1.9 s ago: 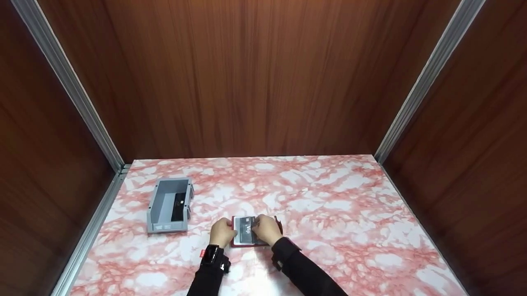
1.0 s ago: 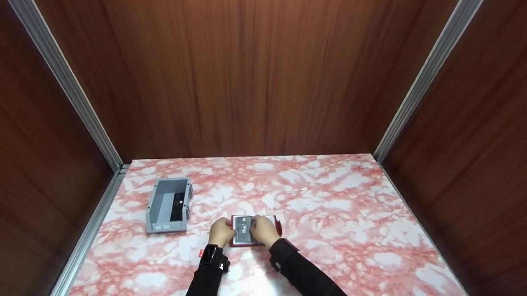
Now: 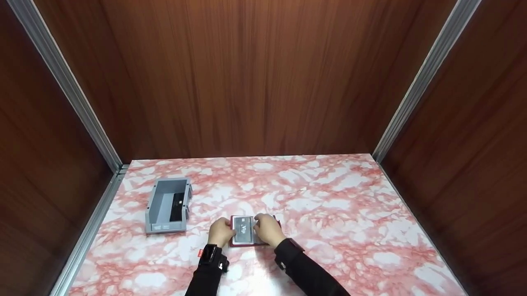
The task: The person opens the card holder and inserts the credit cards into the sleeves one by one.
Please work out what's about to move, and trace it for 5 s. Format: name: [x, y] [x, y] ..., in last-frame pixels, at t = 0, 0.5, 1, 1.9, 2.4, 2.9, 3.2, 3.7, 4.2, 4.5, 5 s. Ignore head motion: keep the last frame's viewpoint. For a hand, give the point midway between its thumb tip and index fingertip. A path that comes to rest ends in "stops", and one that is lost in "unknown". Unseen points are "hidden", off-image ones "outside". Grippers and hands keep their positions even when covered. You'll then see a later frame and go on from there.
right hand: [260, 219] [268, 215] [273, 217] [272, 220] [265, 221] [258, 223] [256, 223] [253, 226] stops

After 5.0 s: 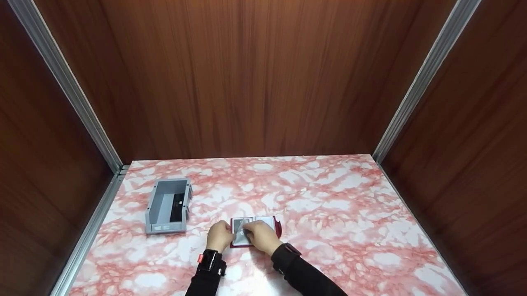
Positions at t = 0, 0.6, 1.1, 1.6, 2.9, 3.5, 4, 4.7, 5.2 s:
left hand: [236, 230] [236, 232] [236, 232] [236, 232] [236, 232] [236, 230] [233, 223] [201, 200] [177, 199]
right hand: [250, 228] [250, 228] [252, 223] [261, 222] [274, 237] stops

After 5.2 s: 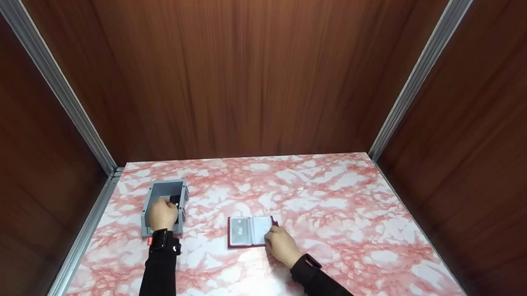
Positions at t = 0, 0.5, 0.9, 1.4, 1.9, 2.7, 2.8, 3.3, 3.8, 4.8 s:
black credit card with chip: [175, 202] [175, 202] [175, 202] [175, 202] [174, 205] [173, 206] [173, 206] [174, 205] [173, 205] [167, 190]
left hand: [173, 201] [173, 207] [174, 212] [176, 214] [175, 213] [171, 206] [172, 205] [177, 205] [172, 205] [166, 189]

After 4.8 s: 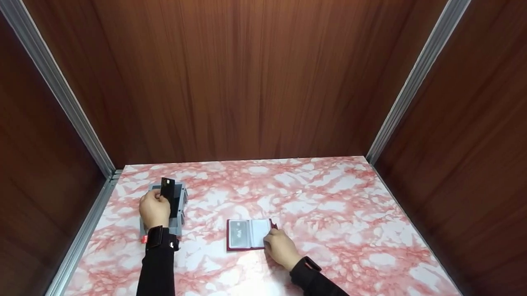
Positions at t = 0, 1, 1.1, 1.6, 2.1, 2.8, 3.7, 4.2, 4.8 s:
black credit card with chip: [167, 192] [205, 195] [209, 196] [227, 201] [243, 210] [255, 217] [256, 216] [258, 219] [256, 225]
left hand: [166, 192] [202, 196] [206, 197] [224, 202] [241, 211] [252, 218] [252, 218] [238, 216] [231, 222]
right hand: [271, 241] [269, 239] [268, 237] [268, 217] [268, 209] [265, 211] [266, 210] [267, 212] [266, 218]

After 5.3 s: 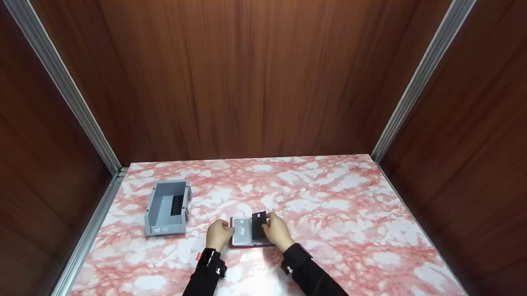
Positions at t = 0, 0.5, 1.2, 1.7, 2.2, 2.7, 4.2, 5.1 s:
black credit card with chip: [259, 225] [259, 227] [259, 228] [256, 229] [251, 229] [248, 230] [242, 231] [242, 231]
right hand: [269, 218] [269, 219] [268, 221] [265, 223] [260, 224] [258, 224] [260, 220] [269, 217]

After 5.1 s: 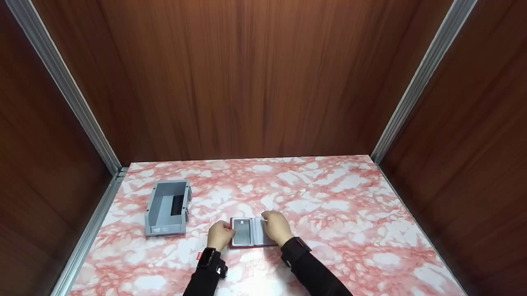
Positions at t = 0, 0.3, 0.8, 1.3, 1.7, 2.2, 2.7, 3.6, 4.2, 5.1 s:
right hand: [269, 218] [269, 216] [272, 218] [272, 220] [270, 221] [268, 225] [259, 226] [252, 229] stops

